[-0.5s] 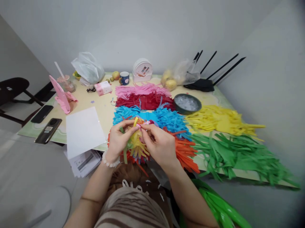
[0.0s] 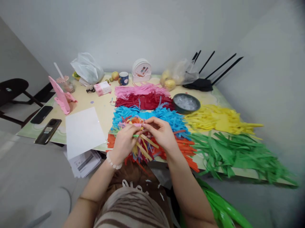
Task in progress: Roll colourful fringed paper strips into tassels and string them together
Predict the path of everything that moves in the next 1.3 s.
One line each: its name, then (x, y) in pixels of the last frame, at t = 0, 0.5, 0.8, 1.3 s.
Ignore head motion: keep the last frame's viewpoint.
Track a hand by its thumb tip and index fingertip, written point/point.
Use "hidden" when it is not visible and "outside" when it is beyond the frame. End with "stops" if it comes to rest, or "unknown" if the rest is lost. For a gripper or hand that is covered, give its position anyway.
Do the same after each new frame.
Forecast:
left hand: (141, 132)/(143, 131) (141, 131)/(141, 127) (131, 123)/(129, 118) (133, 124)/(133, 121)
right hand: (143, 123)/(146, 125) (139, 124)/(137, 126) (143, 125)/(140, 122) (143, 128)/(137, 126)

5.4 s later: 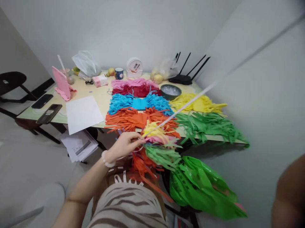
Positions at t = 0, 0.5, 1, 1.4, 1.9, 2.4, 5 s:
multicoloured paper tassel bunch: (153, 152) (144, 148) (136, 144) (131, 142) (130, 145) (141, 152) hidden
thin white ribbon: (191, 103) hidden hidden hidden (112, 148) hidden (149, 161)

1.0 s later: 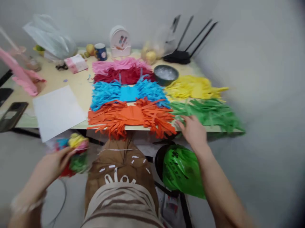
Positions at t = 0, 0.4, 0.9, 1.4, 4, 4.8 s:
multicoloured paper tassel bunch: (122, 156) (116, 151) (115, 157) (127, 166) hidden (49, 186)
thin white ribbon: hidden hidden (92, 165) hidden (140, 161) (100, 161)
right hand: (174, 122)/(176, 121) (120, 157)/(119, 160) (139, 162)/(138, 168) unknown

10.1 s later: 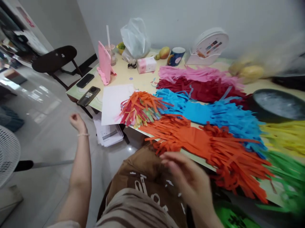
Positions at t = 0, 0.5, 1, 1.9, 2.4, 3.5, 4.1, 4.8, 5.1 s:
white printed card envelope: hidden (108, 132) (83, 134) (178, 163) (185, 167) (185, 154) (182, 166) (180, 151) (189, 141)
left hand: (92, 108)/(90, 105) (102, 130)/(100, 129) (77, 161)/(74, 160) (165, 135)/(162, 130) (174, 146)/(156, 145) (174, 140)/(168, 134) (163, 132)/(153, 141) (160, 134)/(151, 143) (165, 134)/(158, 143)
right hand: (168, 160)/(163, 153) (148, 172)/(143, 169) (145, 164)/(142, 154) (196, 165)/(187, 157) (198, 168)/(186, 159) (191, 158)/(191, 159) (218, 156)/(200, 162) (227, 153)/(208, 159) (221, 154)/(210, 164)

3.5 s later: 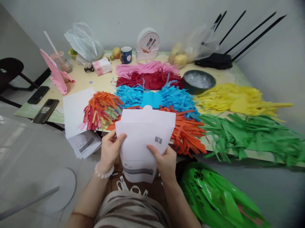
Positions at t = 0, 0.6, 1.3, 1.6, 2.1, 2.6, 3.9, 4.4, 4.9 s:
white printed card envelope: (142, 143) (141, 154) (138, 142) (143, 131) (139, 132) (137, 145) (140, 148) (140, 151) (141, 152)
left hand: (127, 135)/(125, 130) (120, 130)/(115, 142) (120, 132)/(116, 143) (124, 131)/(122, 141) (123, 138)/(123, 143) (120, 136)/(124, 137) (124, 134)/(120, 134) (123, 134)/(120, 135) (126, 134)/(124, 131)
right hand: (148, 145)/(151, 145) (162, 136)/(156, 145) (165, 132)/(159, 140) (163, 134)/(162, 145) (159, 140)/(157, 148) (155, 137)/(155, 140) (164, 139)/(168, 142) (163, 137)/(169, 136) (164, 138)/(166, 136)

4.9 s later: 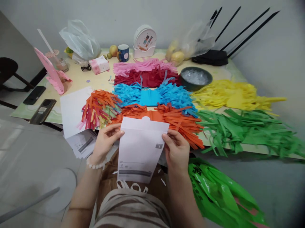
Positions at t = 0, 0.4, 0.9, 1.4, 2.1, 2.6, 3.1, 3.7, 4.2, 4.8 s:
white printed card envelope: (140, 149) (140, 154) (140, 157) (145, 161) (154, 147) (143, 152) (126, 153) (119, 158) (121, 158) (117, 159)
left hand: (124, 132)/(123, 130) (124, 134)/(127, 131) (132, 134)/(139, 131) (142, 140)/(141, 141) (168, 170)/(187, 171) (136, 123)/(136, 128) (137, 129)/(134, 128) (126, 136)/(121, 140) (125, 137)/(122, 144) (124, 138)/(121, 144)
right hand: (162, 135)/(165, 132) (162, 134)/(158, 133) (155, 139)/(150, 140) (157, 144)/(151, 146) (172, 138)/(167, 137) (164, 144)/(161, 137) (145, 144)/(146, 134) (143, 150)/(142, 134) (144, 152)/(141, 139) (144, 152)/(140, 135)

